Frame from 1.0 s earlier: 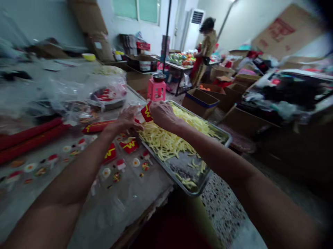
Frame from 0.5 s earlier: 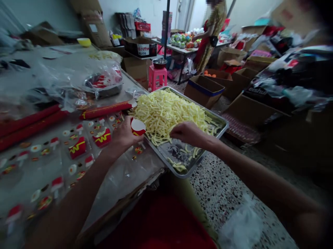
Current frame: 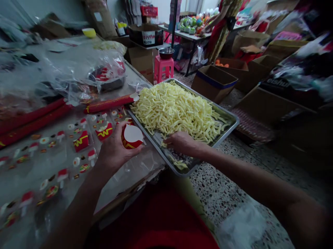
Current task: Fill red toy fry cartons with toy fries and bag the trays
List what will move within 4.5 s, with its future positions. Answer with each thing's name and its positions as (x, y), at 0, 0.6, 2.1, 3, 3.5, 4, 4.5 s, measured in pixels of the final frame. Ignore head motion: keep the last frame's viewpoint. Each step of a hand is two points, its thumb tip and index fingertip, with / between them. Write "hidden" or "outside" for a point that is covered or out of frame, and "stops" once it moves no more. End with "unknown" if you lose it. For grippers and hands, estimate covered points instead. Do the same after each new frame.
red toy fry carton: (133, 137) (136, 144) (158, 139) (154, 141) (175, 133) (161, 129) (144, 146)
left hand: (143, 145)/(130, 124) (143, 152)/(135, 132) (167, 147)/(155, 125) (160, 149)/(153, 128) (177, 135)/(174, 120) (171, 135)/(160, 118) (154, 153)/(143, 132)
right hand: (169, 145)/(166, 146) (173, 153)/(169, 146) (204, 148)/(199, 152) (181, 142)/(179, 142) (173, 130)/(168, 131) (202, 137)/(200, 133) (189, 141)/(188, 141)

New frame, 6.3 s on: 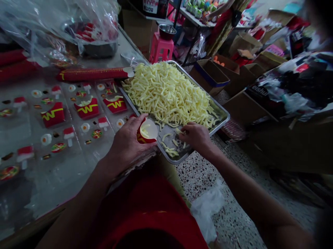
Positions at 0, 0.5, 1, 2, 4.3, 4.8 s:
red toy fry carton: (147, 131) (145, 136) (155, 134) (7, 123) hidden (11, 130)
red toy fry carton: hidden hidden hidden hidden (155, 64) (140, 99)
long stack of nested red fry cartons: (94, 74) (94, 74) (94, 74) (94, 74) hidden (104, 72)
left hand: (156, 142)/(150, 116) (153, 145)/(147, 120) (158, 138)/(152, 117) (4, 153)/outside unknown
right hand: (182, 134)/(180, 133) (164, 133)/(163, 133) (155, 132)/(150, 134) outside/(2, 116) (160, 68)/(160, 70) (193, 126)/(190, 121)

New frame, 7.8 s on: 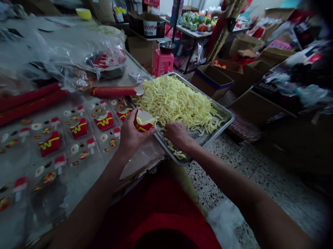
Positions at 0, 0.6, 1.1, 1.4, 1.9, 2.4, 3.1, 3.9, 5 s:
red toy fry carton: hidden (145, 129) (155, 129) (159, 126) (155, 122) (158, 132) (138, 139) (147, 138) (149, 140)
pale yellow toy fry: hidden (169, 141) (164, 122) hidden hidden hidden hidden hidden hidden
right hand: (168, 133)/(167, 132) (171, 143)/(169, 143) (165, 125)/(164, 124) (161, 123)/(159, 127) (165, 114)/(166, 115) (164, 120)/(164, 123) (136, 139)/(134, 142) unknown

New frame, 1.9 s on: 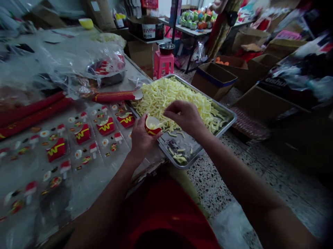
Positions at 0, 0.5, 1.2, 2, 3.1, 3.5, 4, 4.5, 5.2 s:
red toy fry carton: (152, 126) (156, 136) (135, 144) (145, 143) (148, 144) (85, 164) (5, 164) (19, 169) (19, 169)
left hand: (161, 131)/(148, 114) (162, 142)/(152, 122) (143, 147)/(137, 131) (155, 148)/(143, 129) (154, 145)/(143, 130) (109, 160)/(81, 147) (6, 176)/outside (33, 175)/(26, 160) (56, 155)/(58, 143)
right hand: (162, 118)/(162, 119) (161, 124)/(162, 127) (134, 145)/(133, 147) unknown

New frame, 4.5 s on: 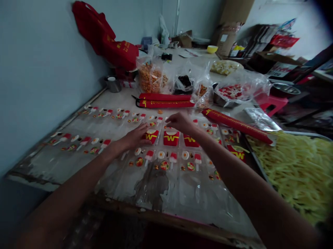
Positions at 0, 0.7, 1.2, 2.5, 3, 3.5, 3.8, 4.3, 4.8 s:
long stack of nested red fry cartons: (238, 125) (238, 125) (238, 125) (238, 125) (238, 125) (238, 125) (239, 121) (253, 117) (222, 132)
left hand: (150, 142)/(151, 128) (171, 140)/(175, 131) (175, 137)/(176, 136) (238, 161)/(240, 157) (247, 142)/(241, 136) (237, 158)/(238, 147) (255, 136)/(255, 124) (258, 135)/(281, 125) (246, 144)/(255, 130)
right hand: (165, 128)/(164, 125) (197, 140)/(194, 142) (218, 142)/(215, 143) (252, 146)/(243, 142) unknown

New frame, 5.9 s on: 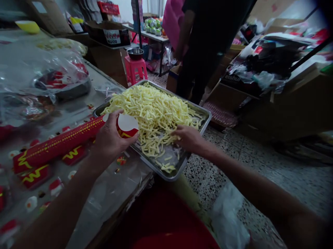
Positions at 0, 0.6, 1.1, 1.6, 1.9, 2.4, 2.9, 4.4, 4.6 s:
red toy fry carton: (127, 127) (119, 139) (132, 141) (145, 149) (147, 151) (164, 144) (153, 129) (161, 133) (157, 131)
pale yellow toy fry: hidden hidden hidden hidden (175, 144) (170, 138) hidden hidden hidden
left hand: (136, 135)/(122, 113) (130, 145)/(118, 123) (140, 148)/(130, 124) (150, 158)/(144, 131) (150, 160)/(146, 134) (163, 154)/(161, 133) (158, 133)/(150, 110) (166, 142)/(157, 122) (158, 137)/(153, 117)
right hand: (175, 141)/(171, 137) (180, 131)/(177, 132) (183, 142)/(178, 136) (177, 145)/(177, 147) (175, 146)/(175, 146) (171, 140)/(170, 140) (152, 126)/(149, 127) (162, 127)/(164, 128) (158, 129)/(159, 127)

